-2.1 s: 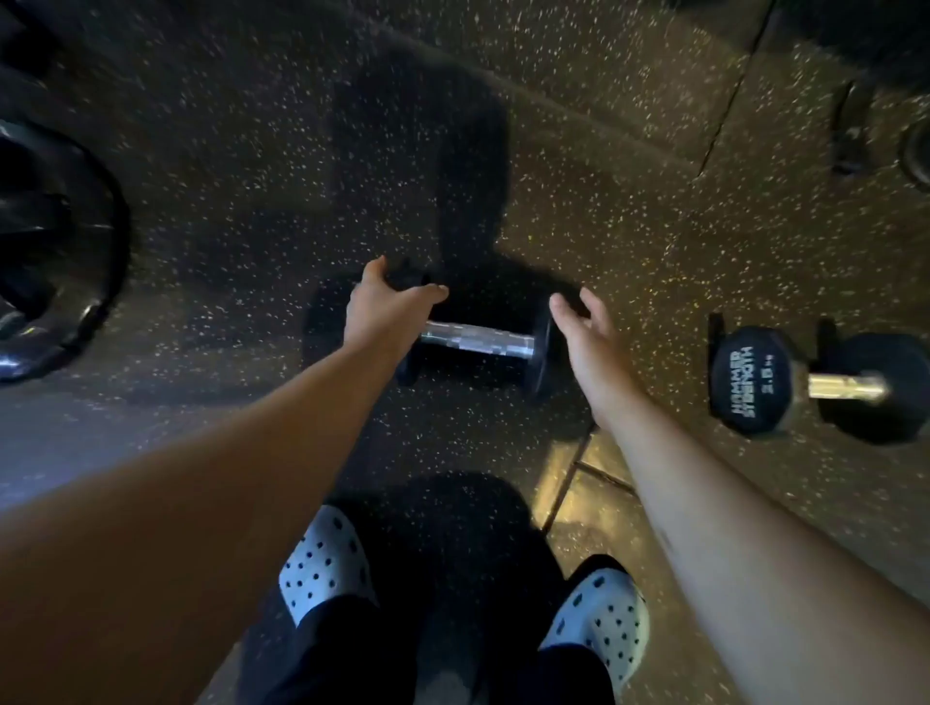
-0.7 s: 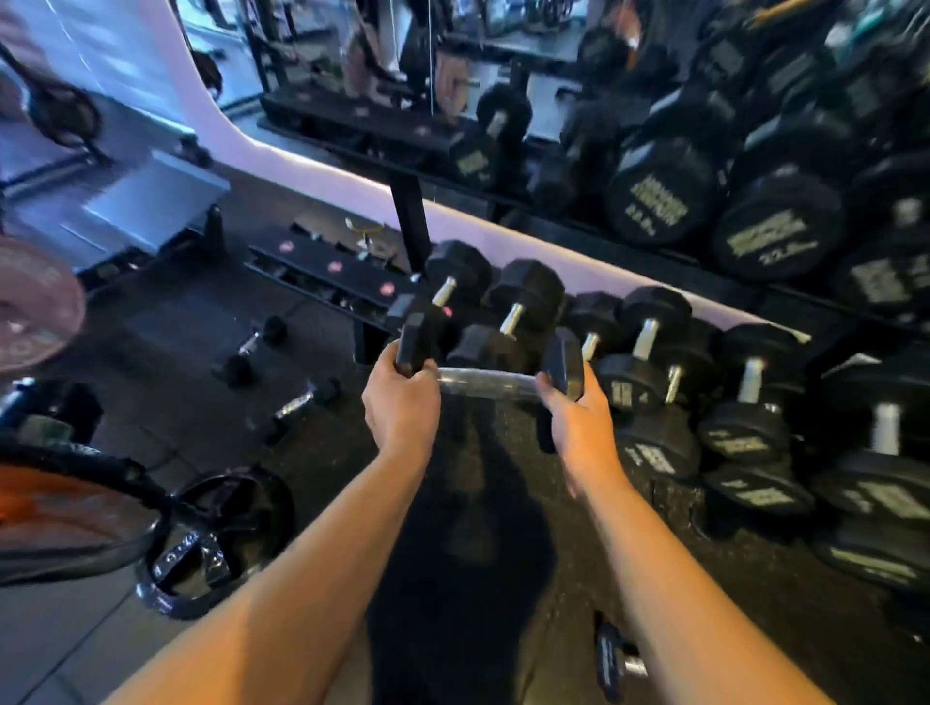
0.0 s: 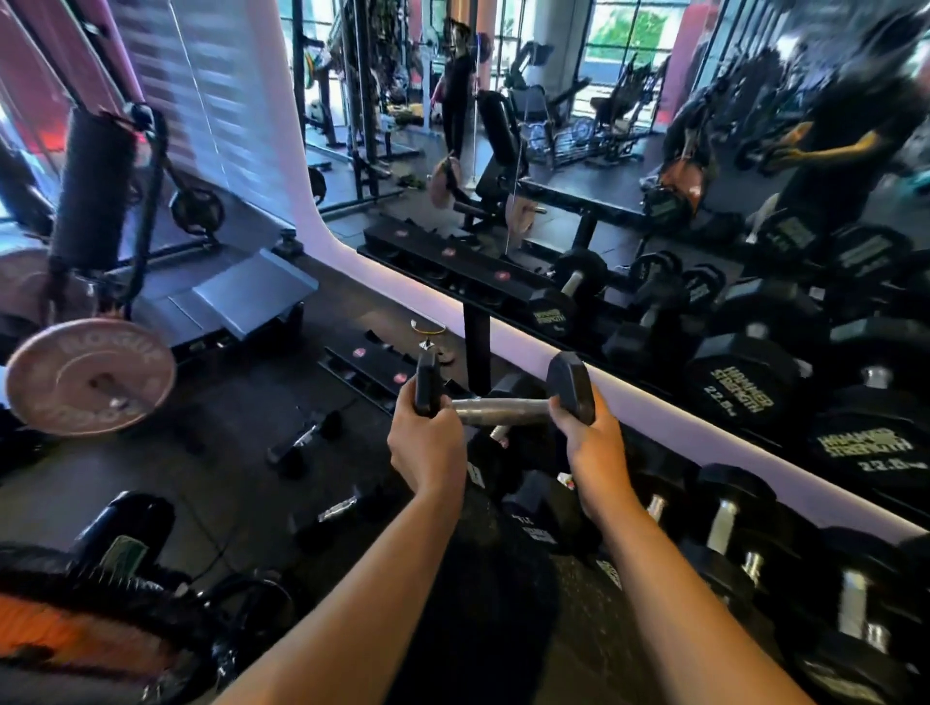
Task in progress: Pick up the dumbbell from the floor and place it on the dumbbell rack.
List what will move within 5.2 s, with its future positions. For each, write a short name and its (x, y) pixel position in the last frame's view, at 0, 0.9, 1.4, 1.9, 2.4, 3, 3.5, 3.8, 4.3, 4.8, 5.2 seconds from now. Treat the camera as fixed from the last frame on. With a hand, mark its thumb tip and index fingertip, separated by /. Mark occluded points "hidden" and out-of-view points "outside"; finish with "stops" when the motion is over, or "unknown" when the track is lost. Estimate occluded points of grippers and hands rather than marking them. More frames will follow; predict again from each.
small black 2.5 kg dumbbell: (501, 411) (464, 239) (438, 198) (420, 192) (398, 211) (402, 214) (402, 215) (402, 215) hidden hidden hidden
left hand: (440, 394)/(424, 371) (434, 234)/(426, 222) (412, 196)/(404, 195) (399, 197)/(388, 197) (383, 219)/(373, 223) (388, 218)/(376, 223) (402, 197)/(381, 197) (457, 193)/(451, 186) (611, 224)/(616, 215) (820, 334)/(847, 335) outside
right hand: (545, 394)/(558, 366) (493, 237)/(496, 228) (459, 192)/(459, 185) (436, 187)/(434, 180) (410, 202)/(406, 195) (413, 206)/(410, 200) (427, 187)/(423, 183) (473, 187)/(471, 183) (630, 222)/(638, 221) (838, 376)/(882, 406) outside

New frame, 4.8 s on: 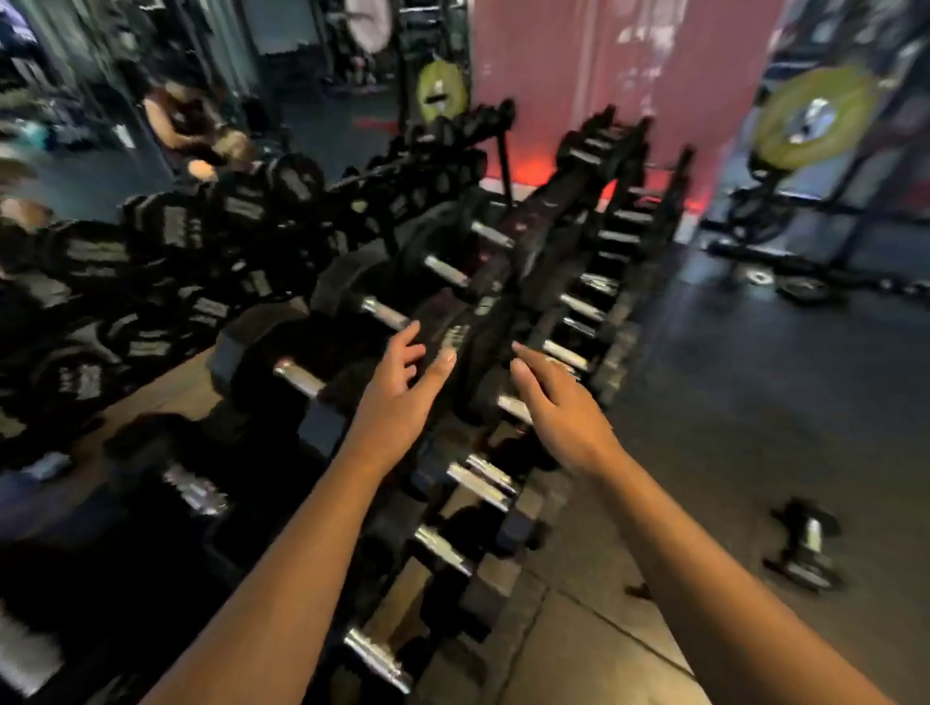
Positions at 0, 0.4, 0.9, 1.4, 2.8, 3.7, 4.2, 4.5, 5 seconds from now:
small black 2.5 kg dumbbell: (809, 542) (809, 542) (809, 542) (809, 542) (675, 556) (864, 312) (821, 220) (677, 239) (363, 346)
left hand: (468, 350)/(438, 323) (774, 360)/(713, 329) (850, 405)/(810, 360) (767, 446)/(755, 410) (682, 519)/(687, 510) (809, 305)/(800, 283) (750, 219)/(723, 209) (637, 226)/(609, 217) (295, 355)/(245, 344)
right hand: (528, 364)/(527, 344) (807, 411)/(822, 382) (865, 444)/(883, 431) (768, 479)/(791, 493) (704, 567)/(720, 581) (883, 340)/(905, 337) (835, 227)/(848, 207) (713, 226)/(723, 199) (398, 298)/(393, 259)

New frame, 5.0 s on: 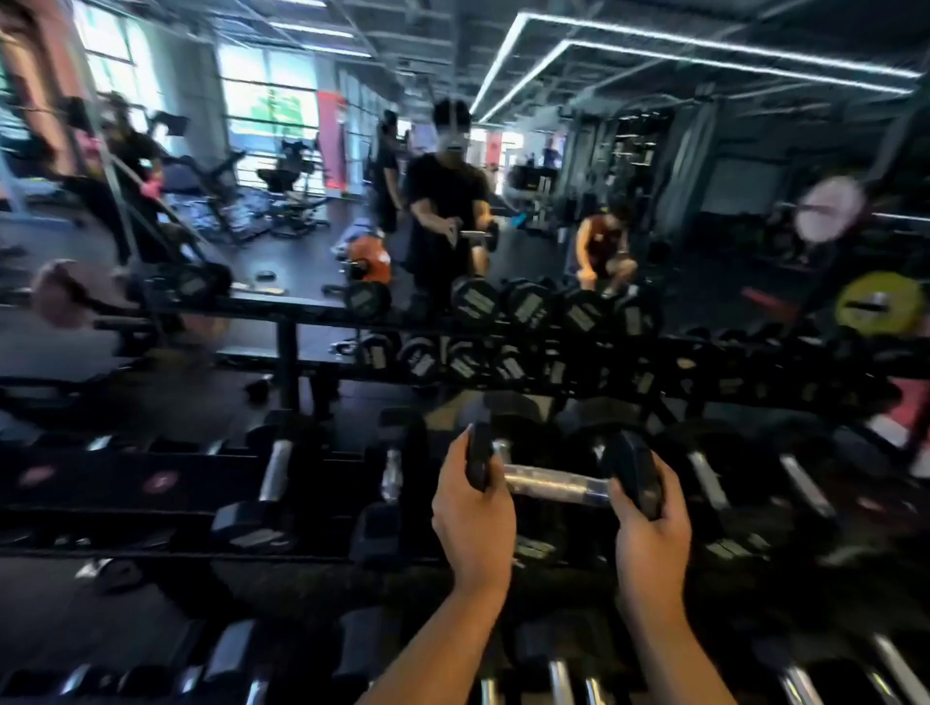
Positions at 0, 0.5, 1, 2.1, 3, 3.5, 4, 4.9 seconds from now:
small black 2.5 kg dumbbell: (558, 486) (213, 401) (47, 396) (1, 439) (7, 435) (7, 434) (1, 431) (38, 398)
left hand: (480, 453)/(461, 423) (147, 403)/(113, 387) outside outside outside outside outside (262, 350)/(269, 347)
right hand: (590, 476)/(614, 443) (269, 381)/(278, 350) (95, 370)/(101, 343) (44, 414)/(31, 397) (48, 396)/(33, 400) (51, 401)/(36, 404) (44, 400)/(33, 407) (362, 349)/(367, 346)

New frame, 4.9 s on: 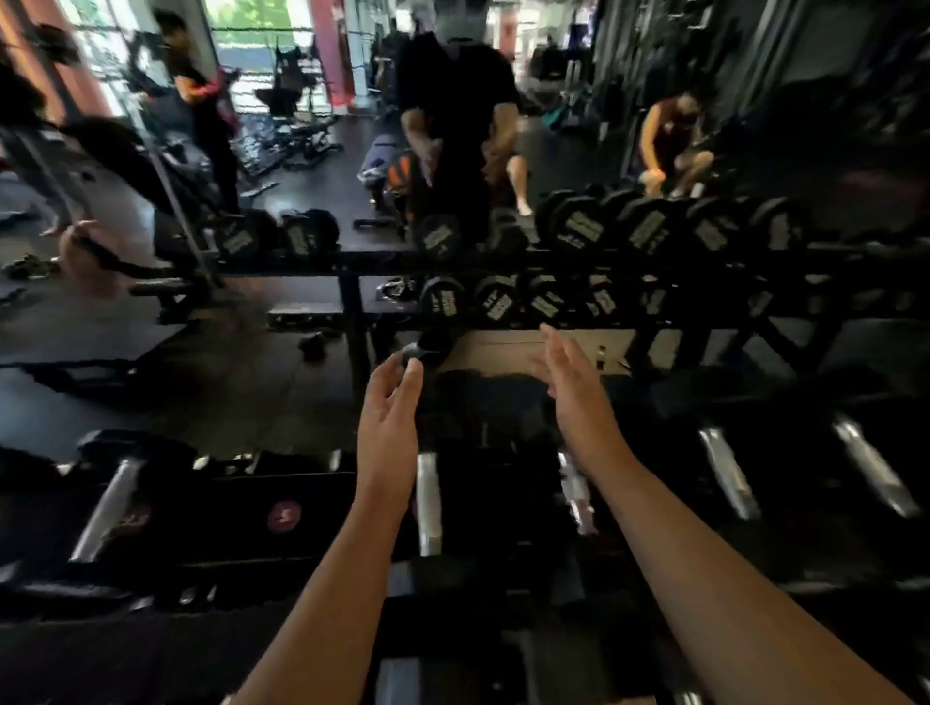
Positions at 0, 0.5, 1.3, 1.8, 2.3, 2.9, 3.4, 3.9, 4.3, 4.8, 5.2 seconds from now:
left hand: (416, 363)/(408, 349) outside unknown
right hand: (556, 338)/(541, 326) outside unknown

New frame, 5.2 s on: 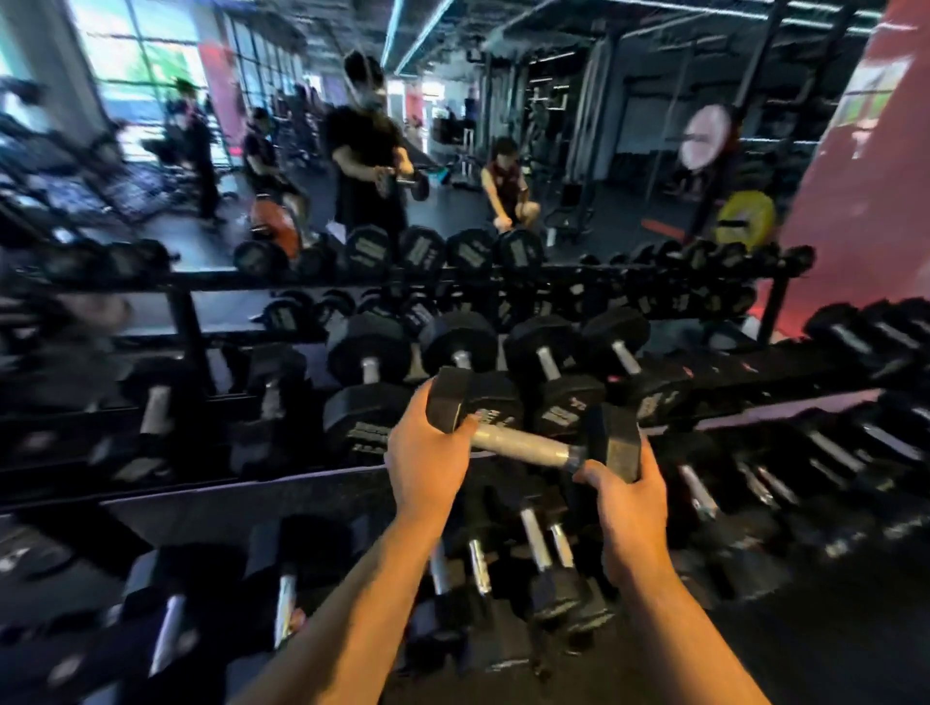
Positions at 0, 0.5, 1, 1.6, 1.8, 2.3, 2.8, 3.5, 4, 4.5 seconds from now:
thicker black 5 kg dumbbell: (525, 446) (274, 376) (31, 351) outside (13, 411) (28, 420) (24, 421) (17, 414) (7, 423) (7, 423)
left hand: (473, 408)/(444, 370) (195, 364)/(161, 342) outside outside outside (5, 428)/outside outside outside outside outside
right hand: (575, 472)/(608, 416) (299, 375)/(319, 325) (85, 331)/(63, 301) (38, 361)/outside (41, 373)/outside (54, 383)/(14, 372) (49, 385)/(14, 379) (25, 372)/(21, 364) outside outside

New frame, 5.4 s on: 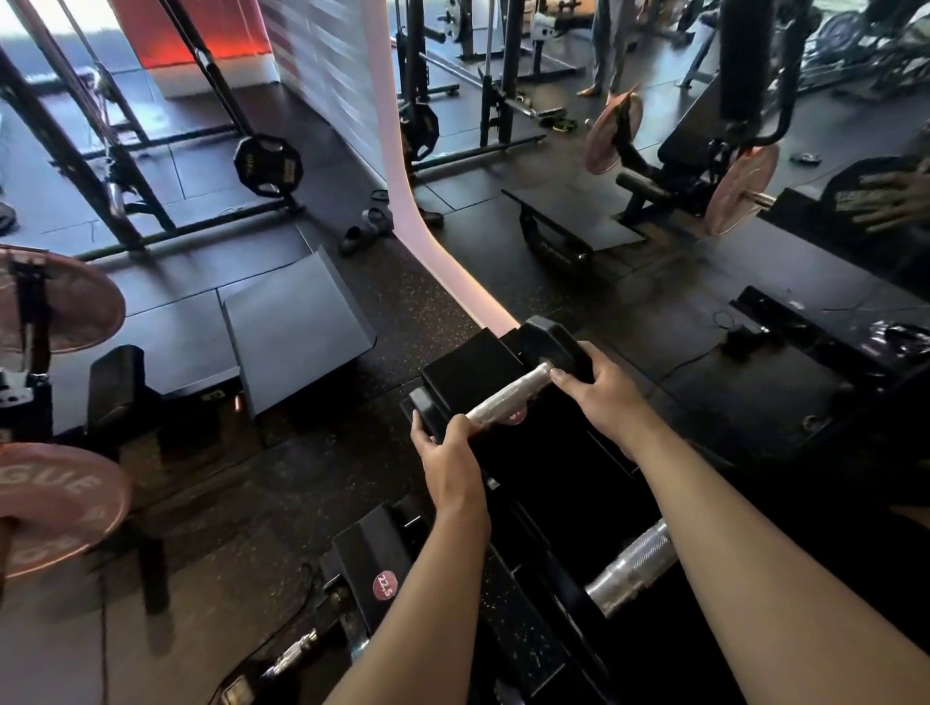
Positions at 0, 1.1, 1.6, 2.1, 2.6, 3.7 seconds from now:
small black 2.5 kg dumbbell: (635, 565) (648, 558) (645, 561) (655, 577) (668, 589) (668, 589)
left hand: (476, 419)/(430, 408) (594, 563)/(532, 532) (607, 568)/(536, 540) (559, 566)/(505, 555) outside outside
right hand: (553, 371)/(553, 357) (689, 481)/(695, 458) (686, 487)/(685, 464) (720, 510)/(714, 478) outside outside

